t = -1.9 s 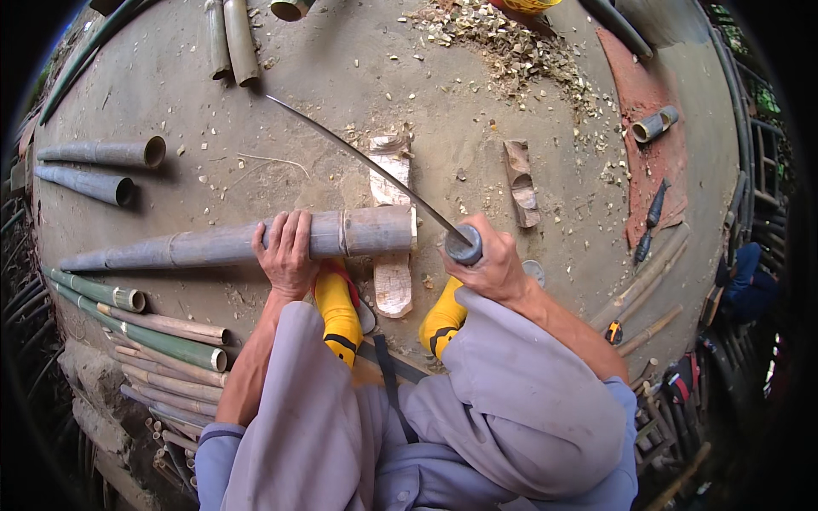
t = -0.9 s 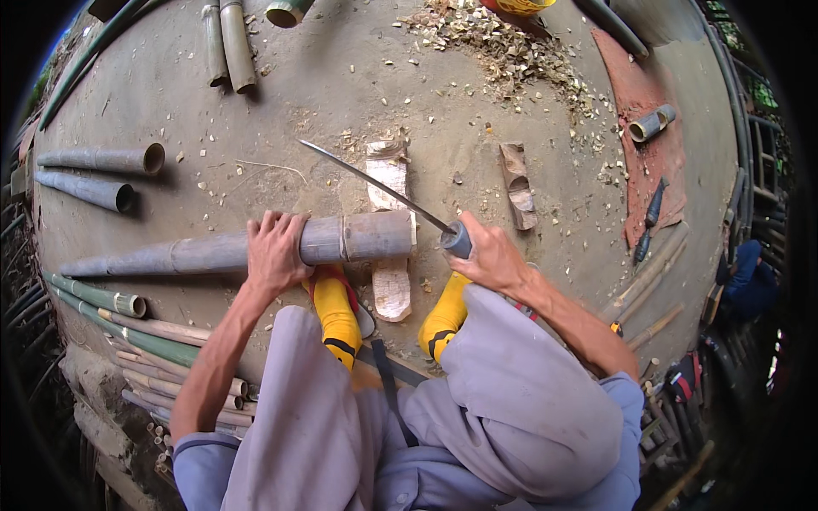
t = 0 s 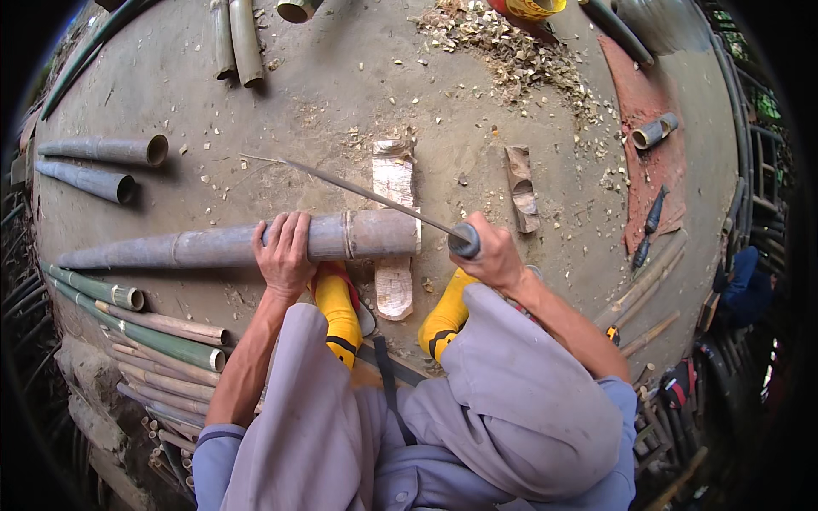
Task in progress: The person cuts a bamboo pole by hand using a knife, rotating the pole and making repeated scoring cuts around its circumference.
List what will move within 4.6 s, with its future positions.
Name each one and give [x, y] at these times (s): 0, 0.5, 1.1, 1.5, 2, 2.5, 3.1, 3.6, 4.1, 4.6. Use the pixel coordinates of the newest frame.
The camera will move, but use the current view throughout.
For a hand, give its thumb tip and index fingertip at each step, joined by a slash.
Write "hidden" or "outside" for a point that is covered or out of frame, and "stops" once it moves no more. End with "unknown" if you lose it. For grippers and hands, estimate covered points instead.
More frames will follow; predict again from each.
long knife with grey handle: [386, 202] [403, 201] [408, 194] [390, 201] [402, 197] [389, 156] [403, 199] [391, 165] [409, 202] [411, 197]
left hand: [310, 244]/[305, 214] [306, 239]/[302, 210] [305, 266]/[305, 215] [312, 254]/[303, 211] [308, 253]/[299, 212] [307, 263]/[309, 216] [309, 254]/[305, 213] [306, 244]/[302, 213] [303, 237]/[302, 211] [298, 260]/[292, 218]

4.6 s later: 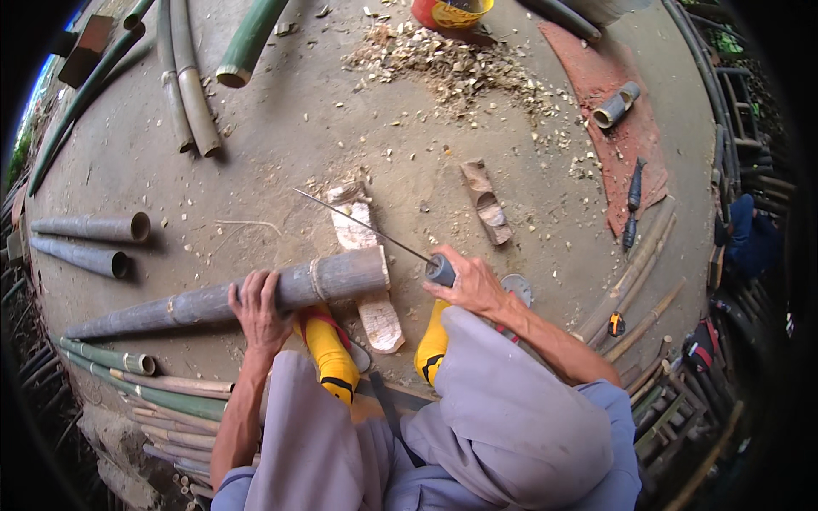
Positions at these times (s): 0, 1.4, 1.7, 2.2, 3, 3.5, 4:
long grey bamboo pole: [220, 304] [325, 271] [329, 268] [341, 267] stops
long knife with grey handle: [378, 234] [422, 265] [450, 261] [536, 231] [539, 222] [465, 247] [468, 248]
left hand: [287, 309]/[272, 272] [287, 308]/[283, 264] [290, 298]/[284, 258] [304, 301]/[301, 263] [307, 301]/[305, 257] [307, 295]/[302, 251] [311, 295]/[308, 250]
right hand: [428, 286]/[438, 258] [447, 311]/[467, 302] [464, 318]/[478, 314] [513, 276]/[515, 283] [523, 269]/[527, 277] [479, 300]/[493, 296] [474, 303]/[487, 303]

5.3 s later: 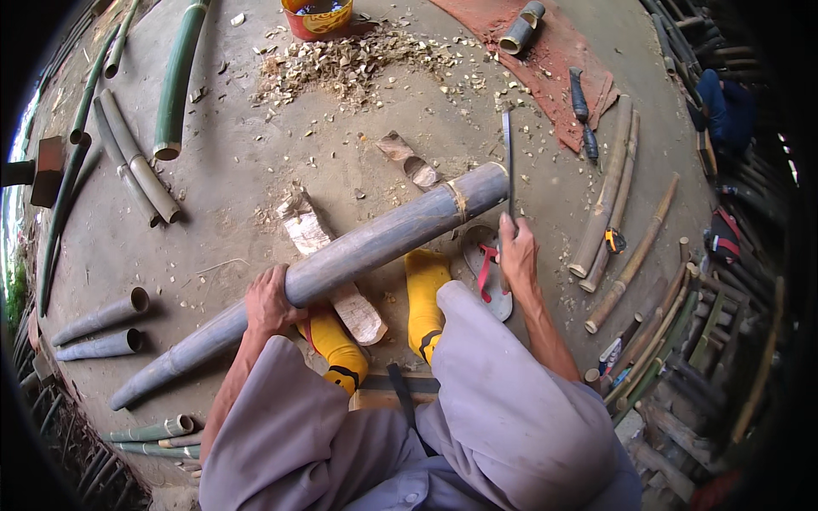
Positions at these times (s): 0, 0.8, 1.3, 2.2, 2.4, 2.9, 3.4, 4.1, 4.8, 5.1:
long grey bamboo pole: [313, 277] [318, 273] [325, 271] [322, 273] [326, 267] [325, 270] [304, 283] [328, 268] stops
long knife with grey handle: [509, 172] [420, 214] [423, 221] [427, 229] [454, 193] [468, 183] [417, 234] [461, 187] [514, 167] [518, 170]
right hand: [488, 230]/[497, 238] [453, 267]/[468, 265] [458, 259]/[473, 259] [469, 262]/[483, 260] [459, 258]/[476, 256] [485, 249]/[500, 248] [463, 262]/[479, 262] [474, 249]/[489, 246] [493, 225]/[501, 232] [497, 226]/[506, 237]

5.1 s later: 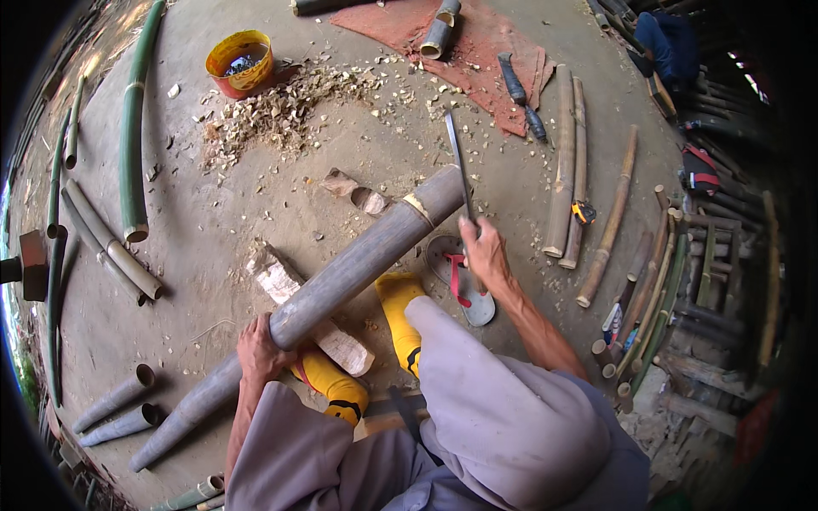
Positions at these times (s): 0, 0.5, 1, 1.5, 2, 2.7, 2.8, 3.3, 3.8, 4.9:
long grey bamboo pole: [305, 310] [299, 314] [304, 315] [277, 285] [275, 281] [312, 233] [315, 227] [337, 194] [321, 187] [326, 200]
long knife with grey handle: [460, 171] [406, 212] [385, 249] [437, 186] [455, 210] [453, 204] [463, 204] [468, 195] [477, 212] [370, 218]
left hand: [290, 354]/[271, 318] [286, 354]/[266, 321] [289, 353]/[273, 321] [268, 329]/[243, 297] [238, 357]/[214, 320] [229, 371]/[203, 338] [229, 370]/[207, 341] [339, 227]/[319, 182] [223, 413]/[193, 380] [250, 370]/[226, 344]
right hand: [453, 232]/[466, 239] [431, 267]/[447, 260] [431, 271]/[448, 262] [446, 245]/[453, 252] [453, 264]/[455, 268] [446, 261]/[449, 262] [450, 257]/[452, 260] [451, 255]/[451, 261] [463, 260]/[459, 268] [390, 287]/[406, 270]

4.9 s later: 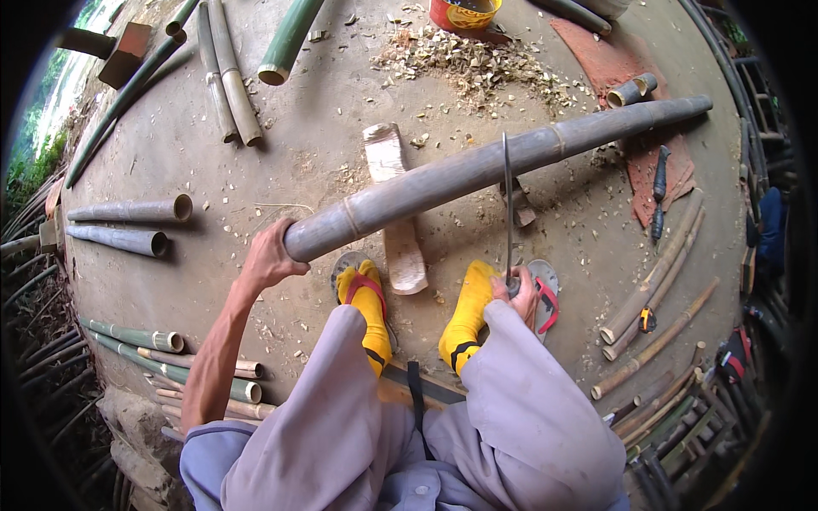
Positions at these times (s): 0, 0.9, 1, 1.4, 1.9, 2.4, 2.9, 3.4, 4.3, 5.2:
long grey bamboo pole: [479, 169] [513, 151] [515, 150] [517, 155] [526, 147] [528, 142] [524, 143] [514, 144] [506, 149] [508, 151]
long knife with grey handle: [509, 211] [441, 190] [480, 180] [415, 194] [383, 220] [386, 212] [472, 165] [469, 160] [468, 162] [449, 178]
left hand: [305, 268]/[296, 229] [363, 246]/[343, 208] [363, 246]/[344, 208] [368, 254]/[348, 216] [363, 247]/[347, 209] [363, 248]/[349, 213] [366, 249]/[352, 213] [370, 248]/[353, 208] [377, 244]/[362, 217] [386, 241]/[369, 211]
right hand: [489, 279]/[506, 274] [457, 232]/[452, 241] [469, 223]/[465, 228] [427, 273]/[429, 227] [425, 267]/[433, 223] [417, 264]/[432, 219] [448, 238]/[472, 196] [452, 238]/[469, 194] [454, 237]/[467, 192] [459, 242]/[471, 197]

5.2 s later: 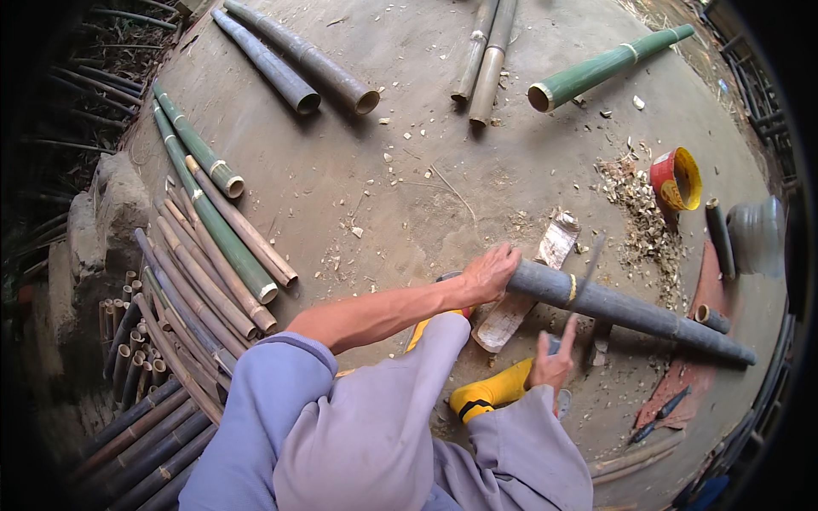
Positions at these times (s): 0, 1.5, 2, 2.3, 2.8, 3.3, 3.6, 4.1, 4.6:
long knife with grey handle: [579, 291] [518, 280] [546, 284] [549, 285] [617, 303] [562, 280] [599, 293] [531, 279] [570, 280]
left hand: [500, 289]/[510, 259] [488, 288]/[495, 258] [492, 290]/[504, 260] [490, 290]/[501, 259] [488, 288]/[496, 260] [492, 285]/[503, 262] [494, 281]/[504, 265] [492, 275]/[503, 269] [492, 270]/[499, 272]
right hand: [545, 337]/[579, 316] [514, 340]/[551, 314] [514, 337]/[553, 313] [531, 341]/[569, 317] [558, 333]/[594, 320] [533, 341]/[567, 319] [545, 333]/[581, 316] [525, 338]/[562, 316] [529, 337]/[564, 314]

